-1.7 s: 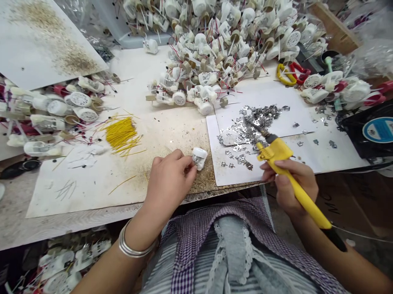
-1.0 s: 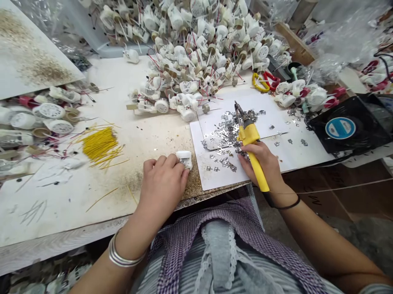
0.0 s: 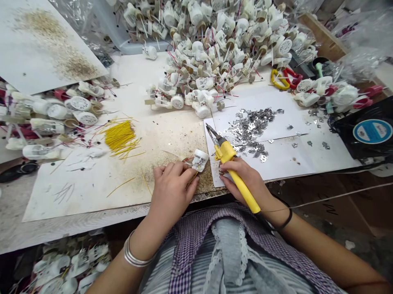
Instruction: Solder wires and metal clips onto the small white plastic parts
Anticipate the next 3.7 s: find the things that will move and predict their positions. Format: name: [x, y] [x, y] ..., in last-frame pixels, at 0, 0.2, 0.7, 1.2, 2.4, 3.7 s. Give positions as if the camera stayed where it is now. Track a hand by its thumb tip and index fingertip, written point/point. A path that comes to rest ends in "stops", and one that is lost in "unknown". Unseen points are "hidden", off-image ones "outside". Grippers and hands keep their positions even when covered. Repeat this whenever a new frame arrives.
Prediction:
yellow soldering iron: [235, 171] [234, 172] [256, 177] [289, 211] [271, 184] [228, 161]
left hand: [195, 177]/[196, 176] [196, 177]/[194, 179] [193, 189]/[198, 183] [214, 179]/[213, 179] [209, 180]/[208, 182] [109, 178]/[107, 172]
right hand: [225, 177]/[221, 169] [224, 176]/[219, 169] [242, 179]/[240, 173] [273, 209]/[278, 201] [257, 188]/[255, 177] [222, 163]/[215, 157]

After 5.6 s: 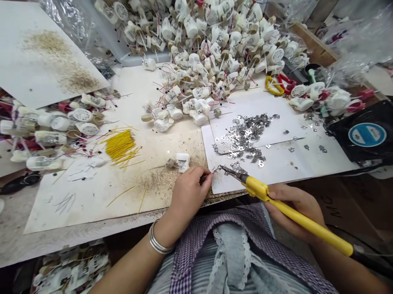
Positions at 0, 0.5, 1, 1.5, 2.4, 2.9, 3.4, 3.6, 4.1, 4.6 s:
yellow soldering iron: [282, 207] [276, 213] [280, 196] [204, 165] [266, 217] [262, 225] [262, 198] [228, 175] [222, 170] [220, 169]
small white plastic part: [182, 162] [183, 163] [184, 162] [193, 172] [202, 177] [202, 176] [202, 177] [201, 179] [204, 176] [200, 174]
short yellow wire: [142, 198] [142, 198] [142, 198] [142, 198] [142, 198] [142, 198] [142, 198] [142, 198] [161, 191] [183, 183]
left hand: [210, 175]/[210, 178] [210, 178]/[210, 180] [210, 178]/[209, 180] [209, 206]/[208, 206] [196, 185]/[196, 189] [195, 184]/[195, 189] [196, 184]/[196, 189] [192, 186]/[190, 182] [147, 195]/[149, 198] [178, 185]/[180, 183]
right hand: [266, 202]/[270, 195] [261, 210]/[260, 206] [264, 195]/[267, 180] [199, 170]/[188, 161] [252, 213]/[249, 202] [250, 223]/[241, 216] [245, 196]/[245, 180] [214, 179]/[211, 171] [210, 175]/[208, 164] [206, 174]/[206, 162]

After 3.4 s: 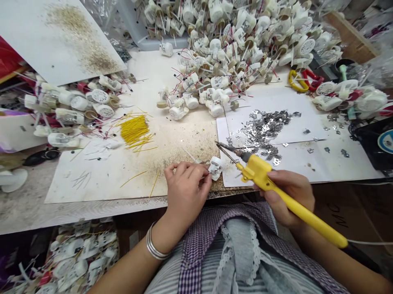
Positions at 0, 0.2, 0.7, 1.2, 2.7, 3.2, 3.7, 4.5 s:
yellow soldering iron: [280, 194] [245, 167] [238, 162] [236, 161] [278, 223] [271, 228] [309, 166] [257, 164]
small white plastic part: [215, 167] [215, 168] [218, 166] [213, 164] [205, 169] [205, 170] [204, 166] [207, 162]
short yellow wire: [154, 185] [154, 185] [174, 178] [197, 171] hidden hidden hidden [194, 178]
left hand: [208, 174]/[208, 178] [205, 175]/[203, 170] [158, 179]/[160, 183] [191, 172]/[194, 170] [201, 179]/[202, 183] [201, 180]/[201, 183] [200, 174]/[201, 177] [191, 185]/[190, 180]
right hand: [260, 190]/[263, 173] [229, 170]/[228, 161] [223, 166]/[223, 154] [220, 164]/[222, 152] [264, 220]/[263, 217] [257, 224]/[251, 222] [289, 157]/[289, 150] [243, 164]/[242, 158]

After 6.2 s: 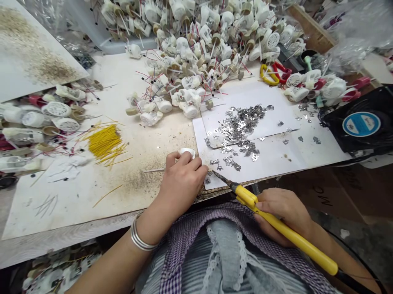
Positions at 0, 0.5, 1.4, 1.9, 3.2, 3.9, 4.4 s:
yellow soldering iron: [271, 219] [279, 199] [227, 168] [225, 168] [248, 168] [269, 181] [281, 196]
small white plastic part: [134, 102] [134, 102] [134, 102] [134, 102] [164, 158] [162, 161] [160, 159]
left hand: [206, 171]/[203, 173] [204, 172]/[202, 176] outside unknown
right hand: [257, 215]/[254, 209] [265, 198]/[269, 185] [221, 172]/[213, 164] [227, 170]/[211, 166] [232, 170]/[231, 160] [251, 180]/[249, 174] [262, 192]/[269, 177]

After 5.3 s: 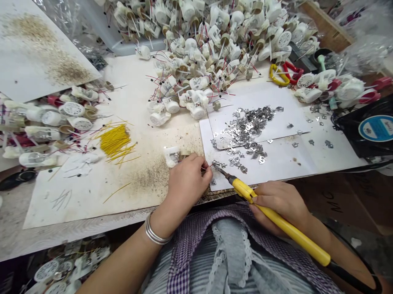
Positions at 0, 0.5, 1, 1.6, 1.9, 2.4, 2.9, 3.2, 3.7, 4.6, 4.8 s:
yellow soldering iron: [270, 213] [242, 179] [227, 167] [190, 164] [192, 167] [197, 167] [185, 176] [198, 172] [246, 214] [241, 189] [209, 166]
small white plastic part: [173, 156] [171, 155] [171, 167] [172, 169] [179, 166] [188, 171] [174, 173] [183, 170] [188, 166] [188, 167] [186, 169]
left hand: [206, 168]/[205, 171] [204, 168]/[203, 170] [171, 197]/[174, 189] [157, 175]/[159, 175] [161, 172]/[163, 176] [171, 185]/[175, 185] [171, 182]/[175, 182] [173, 175]/[176, 177] [177, 175]/[179, 178] stops
right hand: [253, 206]/[250, 203] [224, 186]/[226, 175] [215, 170]/[210, 164] [182, 173]/[174, 161] [187, 173]/[177, 166] [191, 174]/[177, 165] [178, 181]/[166, 176] [189, 176]/[178, 167] [231, 208]/[227, 200] [226, 189]/[224, 174] [194, 172]/[190, 159]

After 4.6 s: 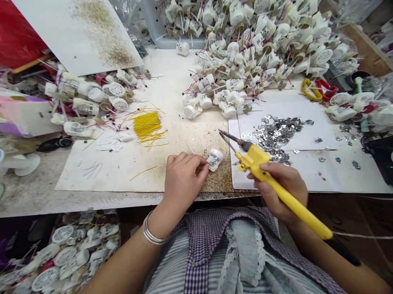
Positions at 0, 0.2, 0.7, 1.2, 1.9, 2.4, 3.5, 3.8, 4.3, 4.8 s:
yellow soldering iron: [276, 185] [243, 160] [242, 148] [236, 149] [237, 175] [283, 210] [293, 193] [257, 173] [300, 194] hidden
left hand: [205, 164]/[206, 167] [207, 166]/[207, 165] [153, 173]/[153, 177] [206, 170]/[211, 167] [210, 168]/[211, 168] [206, 168]/[205, 170] [206, 169]/[206, 171] [211, 165]/[209, 163] [203, 175]/[207, 172] [235, 176]/[233, 177]
right hand: [257, 184]/[260, 169] [226, 163]/[227, 150] [226, 155]/[226, 139] [221, 153]/[221, 138] [225, 177]/[222, 169] [264, 209]/[270, 197] [272, 189]/[277, 176] [247, 172]/[243, 166] [278, 188]/[280, 183] unknown

